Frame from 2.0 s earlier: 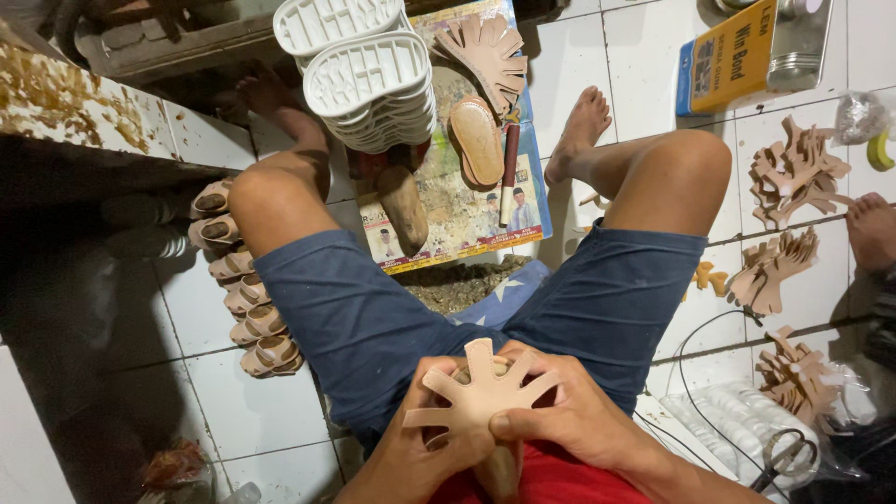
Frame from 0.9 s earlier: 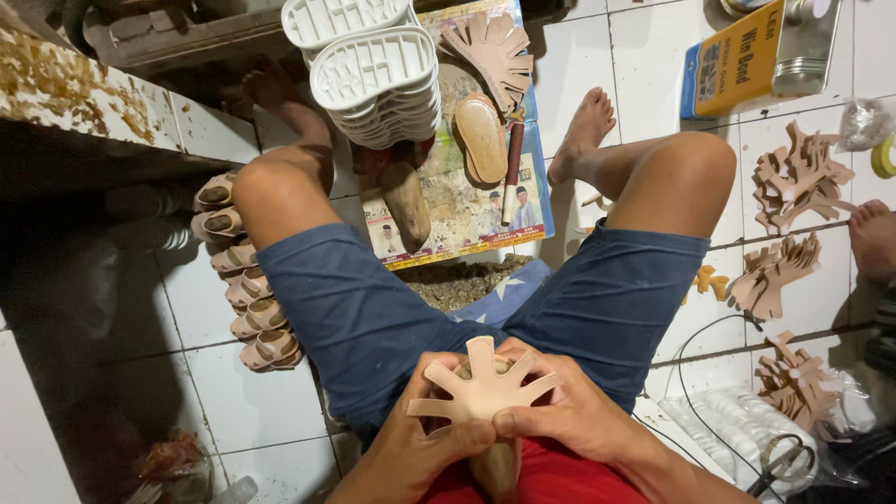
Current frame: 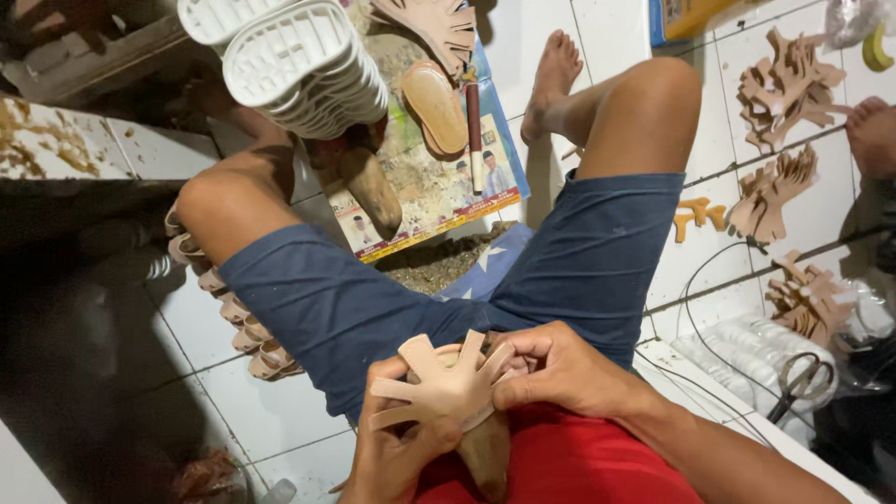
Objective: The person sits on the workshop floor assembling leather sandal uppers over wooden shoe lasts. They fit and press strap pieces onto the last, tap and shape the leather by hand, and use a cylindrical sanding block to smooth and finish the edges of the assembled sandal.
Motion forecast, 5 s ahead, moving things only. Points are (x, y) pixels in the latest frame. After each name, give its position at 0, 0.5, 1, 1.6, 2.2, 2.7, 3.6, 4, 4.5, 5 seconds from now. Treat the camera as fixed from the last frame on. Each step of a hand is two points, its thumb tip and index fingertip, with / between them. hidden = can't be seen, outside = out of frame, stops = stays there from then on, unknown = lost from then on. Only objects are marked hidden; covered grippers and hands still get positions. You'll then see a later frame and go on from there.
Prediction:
wooden shoe last: (477, 437) (469, 440) (459, 453) (445, 457) (492, 439) (511, 414) (472, 397) (472, 401) (516, 423) (546, 469)
fan-shaped beige leather toe upper: (448, 391) (432, 398) (415, 419) (409, 449) (485, 388) (526, 361) (466, 349) (466, 356) (532, 375) (572, 484)
left hand: (454, 430)/(425, 360) (432, 434)/(404, 365) (427, 438)/(400, 362) (458, 453)/(426, 371) (475, 437)/(476, 357) (472, 379)/(479, 377) (428, 364)/(441, 344) (431, 368)/(446, 346) (476, 385)/(485, 383) (490, 466)/(545, 410)
right hand: (497, 401)/(483, 382) (502, 383)/(493, 392) (481, 401)/(465, 401) (470, 444)/(375, 331) (504, 414)/(478, 372) (555, 376)/(514, 327) (488, 353)/(453, 321) (492, 373)/(459, 331) (569, 378)/(523, 349) (573, 498)/(546, 467)

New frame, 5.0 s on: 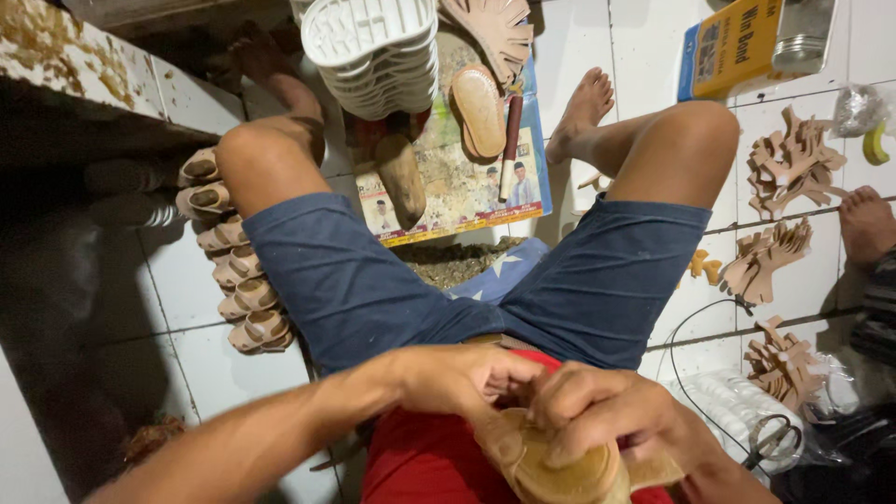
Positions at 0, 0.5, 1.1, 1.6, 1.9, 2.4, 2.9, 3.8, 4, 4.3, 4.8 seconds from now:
wooden shoe last: (563, 462) (507, 403) (495, 436) (503, 437) (498, 443) (494, 440) (506, 446) (483, 427) (471, 430) (470, 438) (486, 447)
fan-shaped beige leather toe upper: (588, 479) (502, 385) (498, 397) (507, 401) (503, 408) (498, 407) (509, 446) (480, 396) (458, 395) (460, 408) (477, 444)
left hand: (505, 453)/(563, 408) (488, 426)/(479, 323) (491, 399)/(479, 364) (498, 419)/(470, 355) (488, 426)/(473, 373) (491, 429)/(474, 379) (505, 479)/(488, 420) (468, 414)/(460, 355) (439, 410)/(438, 359) (436, 423)/(432, 368) (487, 467)/(478, 390)
right hand: (593, 490)/(566, 458) (521, 412)/(511, 300) (514, 352)/(525, 344) (506, 348)/(505, 355) (491, 349)/(497, 363) (525, 377)/(507, 353) (543, 445)/(523, 418) (550, 360)/(486, 326) (501, 368)/(486, 354) (490, 364)/(486, 372) (515, 423)/(390, 364)

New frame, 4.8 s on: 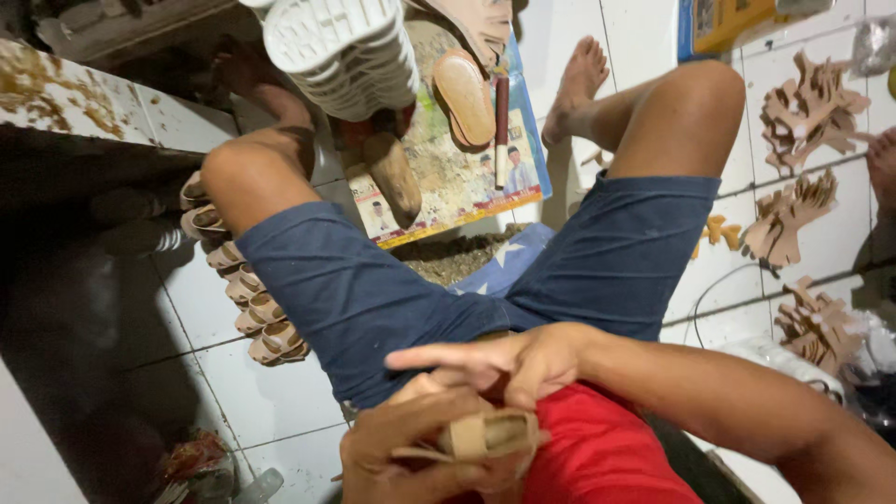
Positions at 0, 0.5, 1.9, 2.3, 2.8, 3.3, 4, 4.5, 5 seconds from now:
wooden shoe last: (493, 448) (493, 434) (530, 420) (529, 431) (514, 424) (517, 439) (497, 398) (486, 370) (447, 263)
fan-shaped beige leather toe upper: (483, 445) (484, 398) (529, 380) (532, 399) (512, 387) (517, 416) (495, 370) (484, 335) (446, 225)
left hand: (495, 469)/(479, 389) (467, 413)/(462, 362) (490, 408)/(476, 383) (474, 390)/(488, 349) (457, 396)/(469, 375) (470, 402)/(479, 389) (480, 405)/(476, 355) (450, 337)/(467, 298) (502, 239)/(486, 194)
right hand: (519, 422)/(388, 370) (498, 344)/(499, 349) (542, 391)/(513, 338) (556, 421)/(515, 359) (528, 401)/(496, 278) (532, 451)/(493, 300) (507, 396)/(473, 274) (484, 359)/(461, 257) (758, 193)/(763, 182)

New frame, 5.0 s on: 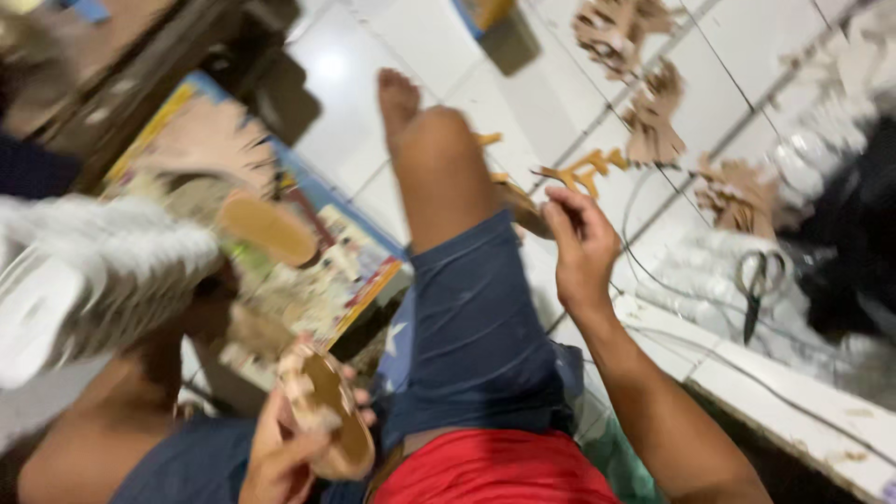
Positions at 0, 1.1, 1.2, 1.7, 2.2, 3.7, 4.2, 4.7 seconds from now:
wooden shoe last: (328, 413) (316, 308) stops
fan-shaped beige leather toe upper: (305, 381) (309, 288) stops
beige and yellow heel strap: (580, 172) (620, 120) (644, 114) (504, 273) (405, 373) (372, 259) (381, 259) (381, 259)
beige and yellow heel strap: hidden (505, 249) (505, 249) (505, 249) (505, 249) (505, 249) (505, 248) (543, 237)
left hand: (319, 421)/(313, 346) (330, 249)/(302, 231) (343, 243)/(319, 227) (458, 277)/(473, 243) (391, 418)/(404, 411) (395, 261)/(372, 243) (402, 294)/(382, 274) (381, 317)/(370, 306)
right hand: (550, 206)/(551, 189) (615, 115)/(622, 101) (664, 107)/(672, 99) (575, 280)/(574, 268) (444, 384)/(437, 309) (547, 242)/(550, 237) (509, 211)/(531, 202) (587, 229)/(586, 217)

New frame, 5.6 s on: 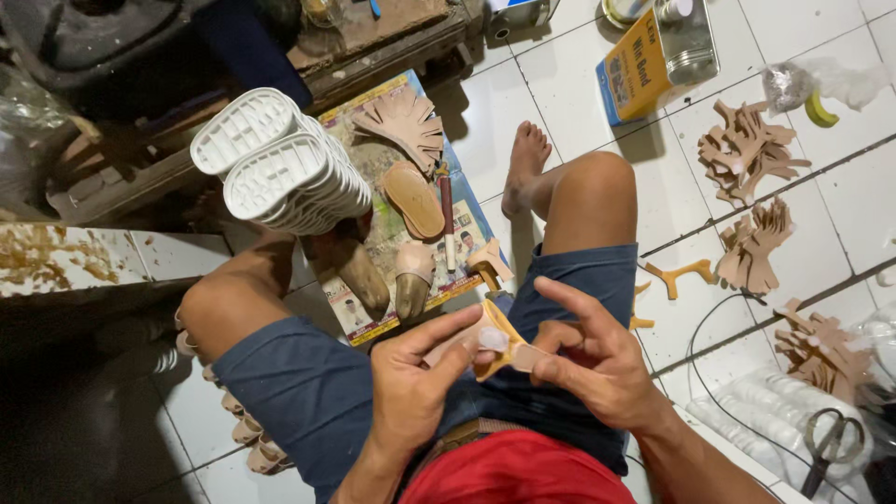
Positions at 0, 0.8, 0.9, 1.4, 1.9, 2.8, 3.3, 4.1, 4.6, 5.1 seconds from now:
wooden shoe last: (413, 281) (413, 281) (413, 281) (415, 269) (399, 281) (386, 300) (387, 304) (365, 323) (365, 332) (368, 340)
fan-shaped beige leather toe upper: (414, 260) (414, 260) (414, 260) (415, 256) (371, 273) (345, 299) (349, 304) (324, 326) (327, 335) (328, 342)
beige and yellow heel strap: (497, 343) (481, 334) (490, 327) (503, 288) (426, 299) (395, 292) (396, 296) (371, 310) (369, 324) (374, 332)
left hand: (472, 344)/(477, 313) (480, 351)/(465, 309) (502, 361)/(487, 315) (421, 287)/(387, 247) (380, 283)/(380, 260) (385, 318)/(364, 284) (384, 323)/(369, 288) (348, 343)/(338, 306) (357, 361)/(336, 317) (357, 372)/(331, 319)
right hand: (544, 366)/(544, 287) (512, 359)/(507, 306) (519, 348)/(518, 322) (527, 316)/(530, 307) (446, 336)/(451, 316) (412, 342)/(412, 291) (409, 344)/(410, 296) (389, 359)/(378, 312) (390, 370)/(381, 319) (401, 378)/(383, 336)

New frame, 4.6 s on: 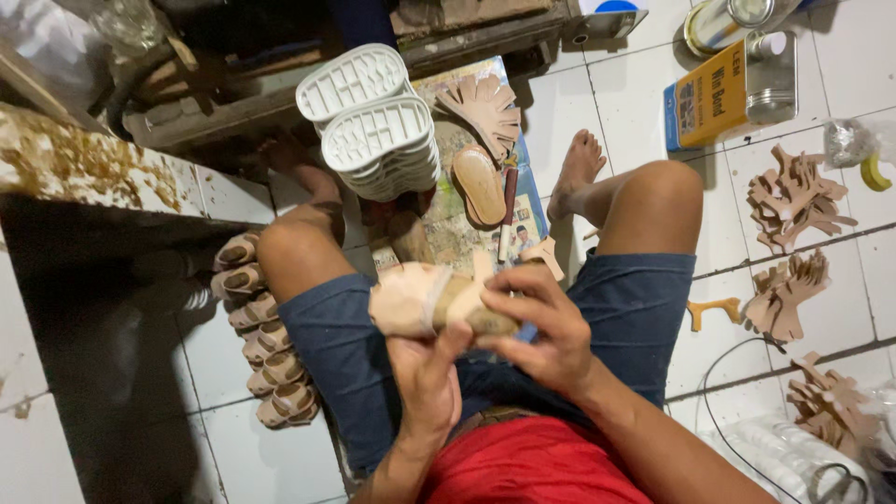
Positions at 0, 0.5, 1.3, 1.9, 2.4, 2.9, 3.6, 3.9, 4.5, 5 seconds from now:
wooden shoe last: (441, 304) (448, 311) (495, 215) (351, 311) (349, 313) (356, 316) (376, 333) (375, 331) (397, 314) (401, 280)
fan-shaped beige leather toe upper: (406, 300) (412, 306) (486, 188) hidden hidden hidden hidden (394, 311) (419, 291) (381, 266)
beige and yellow heel strap: (472, 295) (476, 304) (508, 253) (353, 298) (352, 304) (357, 307) (376, 331) (375, 334) (384, 338) (405, 287)
left hand: (457, 328)/(431, 283) (457, 339)/(425, 284) (497, 276)/(468, 268) (364, 321)/(351, 308) (359, 308)/(348, 303) (364, 313)/(353, 303) (378, 363)/(368, 334) (380, 364)/(361, 358) (386, 359)/(368, 350) (352, 335)/(402, 302)
right hand: (479, 343)/(487, 293) (489, 353)/(490, 308) (540, 259)/(523, 246) (383, 319)/(360, 279) (355, 289)/(358, 279) (359, 300)/(365, 285) (386, 357)/(388, 310) (384, 328)/(367, 293) (429, 282)/(386, 267) (362, 242)/(365, 264)

